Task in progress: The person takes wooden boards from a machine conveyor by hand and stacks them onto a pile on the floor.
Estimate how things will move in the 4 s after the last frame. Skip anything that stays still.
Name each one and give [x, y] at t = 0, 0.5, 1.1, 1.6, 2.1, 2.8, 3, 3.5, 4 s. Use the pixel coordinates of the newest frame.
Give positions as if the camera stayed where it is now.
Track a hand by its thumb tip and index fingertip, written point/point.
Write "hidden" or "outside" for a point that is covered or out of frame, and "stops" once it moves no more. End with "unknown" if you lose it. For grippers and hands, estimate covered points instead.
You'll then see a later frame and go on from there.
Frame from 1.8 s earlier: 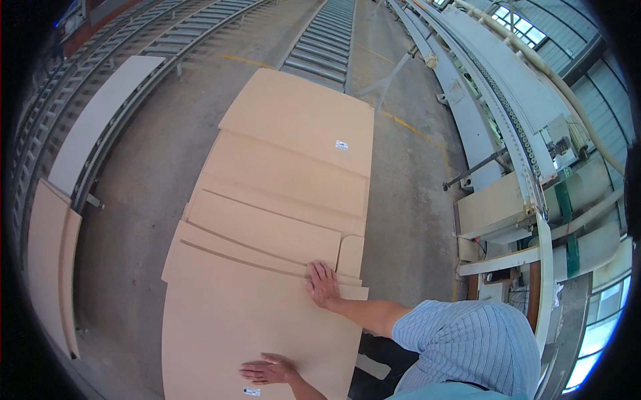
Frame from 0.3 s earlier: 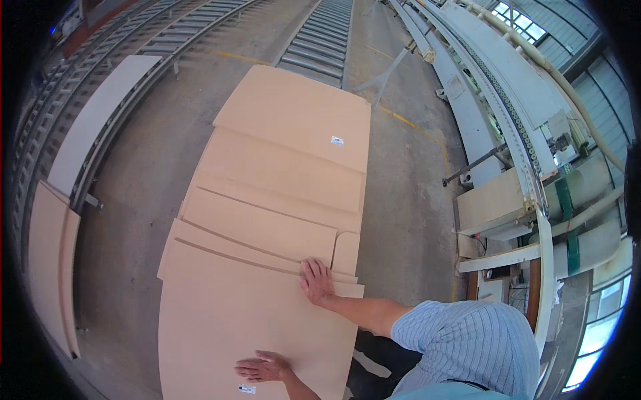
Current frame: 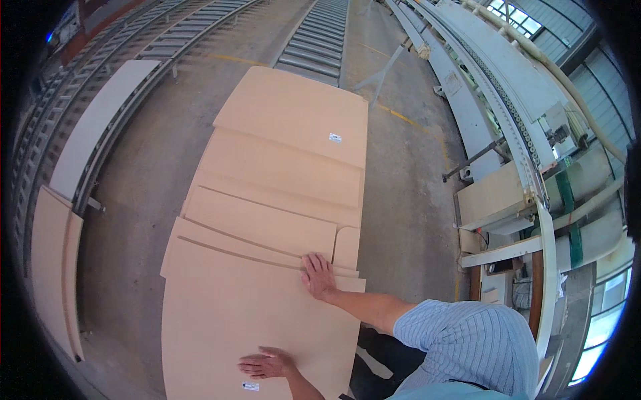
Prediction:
right hand: [304, 275]/[307, 257] [333, 283]/[343, 262] [404, 287]/[408, 277] [401, 296]/[400, 283] [415, 296]/[415, 284] [406, 314]/[403, 315] [413, 320]/[410, 319] [439, 306]/[431, 312] [385, 286]/[378, 291]

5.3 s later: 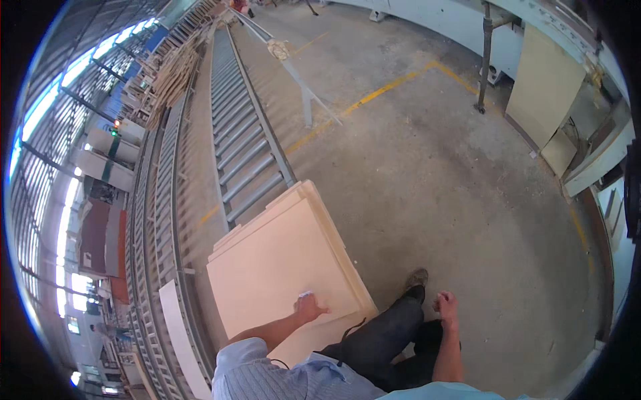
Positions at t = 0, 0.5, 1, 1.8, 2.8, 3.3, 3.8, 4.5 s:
left hand: [329, 311]/[315, 303] [341, 300]/[325, 289] [307, 285]/[295, 280] stops
right hand: [439, 295]/[439, 294] [455, 309]/[455, 305] [461, 311]/[461, 307] [450, 313]/[451, 309] stops

